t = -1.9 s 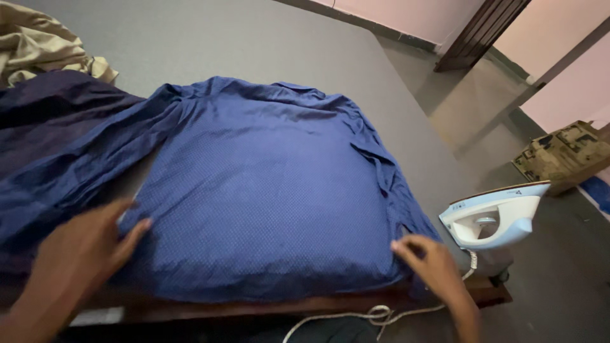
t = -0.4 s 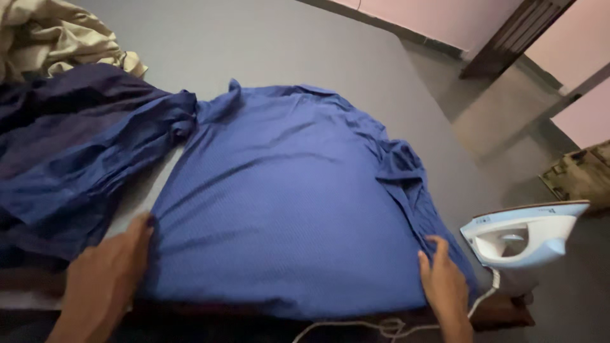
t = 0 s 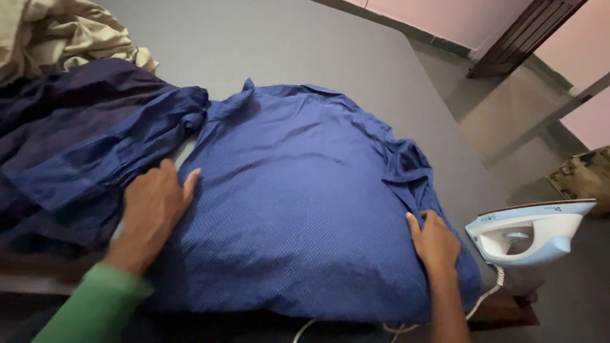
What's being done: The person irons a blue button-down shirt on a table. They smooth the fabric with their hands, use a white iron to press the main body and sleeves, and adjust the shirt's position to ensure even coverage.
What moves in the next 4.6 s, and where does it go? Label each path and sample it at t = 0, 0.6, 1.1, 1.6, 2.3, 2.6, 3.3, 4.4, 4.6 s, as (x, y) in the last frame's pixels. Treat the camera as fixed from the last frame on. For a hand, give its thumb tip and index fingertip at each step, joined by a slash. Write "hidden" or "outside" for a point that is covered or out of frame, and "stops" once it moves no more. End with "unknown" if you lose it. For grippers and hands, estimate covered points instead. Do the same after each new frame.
blue button-down shirt: (295, 189) (293, 196) (297, 197) (290, 202) (289, 189) (288, 189) (284, 202) (285, 212) (289, 194)
left hand: (197, 173)/(168, 179) (168, 199)/(145, 208) (194, 169)/(181, 169) (175, 187)/(148, 162) (228, 133)/(208, 108) (226, 137)/(206, 109) (179, 183)/(144, 164) (152, 228)/(121, 185) (202, 203)/(182, 174)
right hand: (411, 217)/(427, 215) (422, 243)/(438, 237) (403, 211)/(414, 206) (407, 228)/(432, 211) (360, 171)/(373, 153) (359, 173)/(372, 151) (410, 228)/(424, 232) (417, 251)/(447, 242) (394, 216)/(405, 204)

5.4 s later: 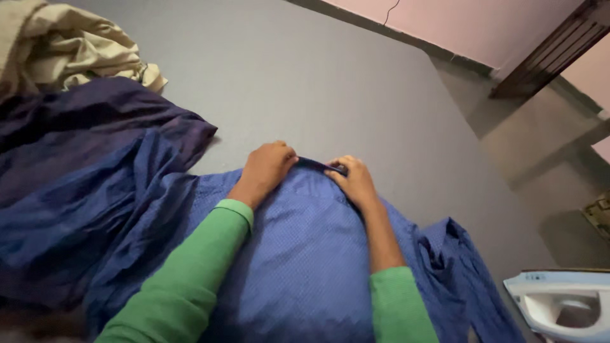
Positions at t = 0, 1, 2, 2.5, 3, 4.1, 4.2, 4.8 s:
blue button-down shirt: (300, 262) (302, 248) (303, 244) (302, 239) (303, 241) (302, 245) (301, 243) (299, 237)
left hand: (299, 159)/(294, 157) (294, 156)/(292, 153) (295, 126)/(299, 134) (300, 137)/(315, 130) (295, 129)/(308, 124) (292, 118)/(301, 111) (291, 113)/(304, 114) (303, 145)/(293, 150)
right hand: (326, 173)/(329, 164) (340, 164)/(338, 162) (354, 141)/(346, 146) (345, 157)/(335, 152) (363, 140)/(355, 136) (352, 138)/(338, 156) (355, 141)/(341, 157) (341, 143)/(347, 137)

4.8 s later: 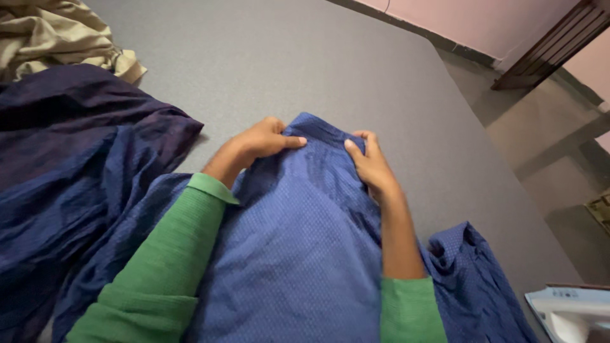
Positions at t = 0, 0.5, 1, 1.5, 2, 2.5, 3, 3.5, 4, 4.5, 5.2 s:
blue button-down shirt: (300, 252) (305, 254) (296, 255) (309, 268) (299, 277) (267, 323) stops
white and light blue iron: (573, 317) (573, 317) (573, 317) (573, 317) (573, 317) (573, 317) (573, 317) outside (338, 251) (259, 222) (253, 230)
left hand: (305, 143)/(293, 148) (294, 144)/(270, 146) (285, 137)/(275, 140) (340, 181)/(330, 168) (232, 193)/(217, 154) (315, 226)/(312, 182) (305, 207)/(303, 161) (284, 230)/(283, 187) (220, 226)/(216, 204) (179, 212)/(170, 185) (186, 216)/(175, 187)
right hand: (347, 140)/(353, 133) (350, 161)/(368, 188) (337, 162)/(359, 165) (345, 167)/(347, 141) (393, 220)/(411, 197) (342, 231)/(361, 197) outside outside (334, 265)/(346, 231) (229, 216)/(269, 211) (221, 218)/(260, 211)

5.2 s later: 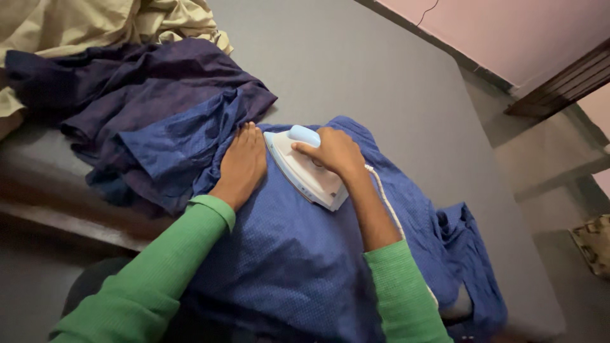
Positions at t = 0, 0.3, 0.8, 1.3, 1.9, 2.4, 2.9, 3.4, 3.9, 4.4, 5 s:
white and light blue iron: (305, 167) (305, 160) (326, 164) (323, 158) (347, 181) (336, 169) (336, 169) (362, 183) (357, 163) (358, 166) (353, 166)
left hand: (259, 148)/(255, 126) (260, 148)/(256, 127) (282, 159)/(268, 128) (282, 156)/(269, 127) (283, 154)/(274, 124) (309, 162)/(305, 135) (305, 158)/(300, 132) (304, 159)/(299, 133) (306, 157)/(301, 132) (310, 158)/(300, 131) (312, 159)/(301, 132)
right hand: (294, 147)/(316, 152) (292, 135)/(319, 137) (313, 140)/(336, 147) (312, 132)/(336, 135) (336, 155)/(362, 160) (326, 142)/(351, 145) (325, 142)/(351, 143) (353, 156)/(378, 164) (348, 140)/(374, 149) (353, 144)/(376, 151) (349, 144)/(369, 152)

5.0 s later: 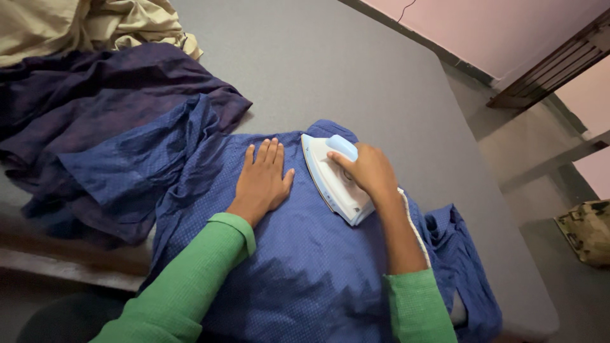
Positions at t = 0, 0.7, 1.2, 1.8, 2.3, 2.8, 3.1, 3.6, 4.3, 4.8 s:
white and light blue iron: (335, 178) (342, 171) (338, 160) (352, 177) (365, 189) (362, 176) (360, 167) (362, 163) (391, 204) (407, 225)
right hand: (331, 156)/(352, 162) (335, 145)/(360, 153) (332, 132)/(352, 139) (345, 150)/(366, 156) (357, 164)/(380, 170) (354, 150)/(379, 160) (352, 142)/(374, 150) (356, 138)/(377, 145) (382, 178)/(405, 189) (399, 198)/(421, 212)

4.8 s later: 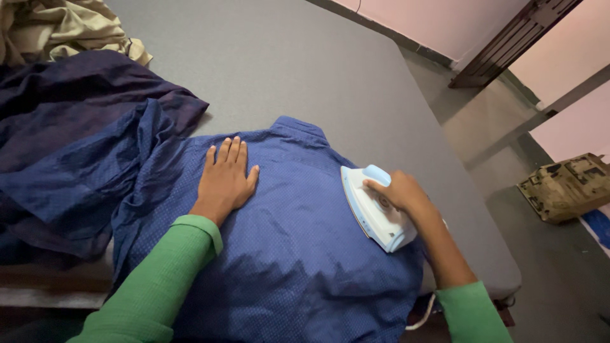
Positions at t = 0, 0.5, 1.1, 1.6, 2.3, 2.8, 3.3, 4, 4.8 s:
white and light blue iron: (376, 208) (394, 219) (387, 207) (383, 188) (372, 188) (359, 170) (355, 164) (314, 166) (307, 148)
right hand: (366, 183)/(389, 193) (385, 194)/(404, 212) (380, 183)/(398, 200) (378, 164)/(388, 177) (364, 167)/(384, 182) (351, 147)/(371, 155) (348, 142)/(367, 148) (309, 163)/(321, 147) (295, 122)/(319, 126)

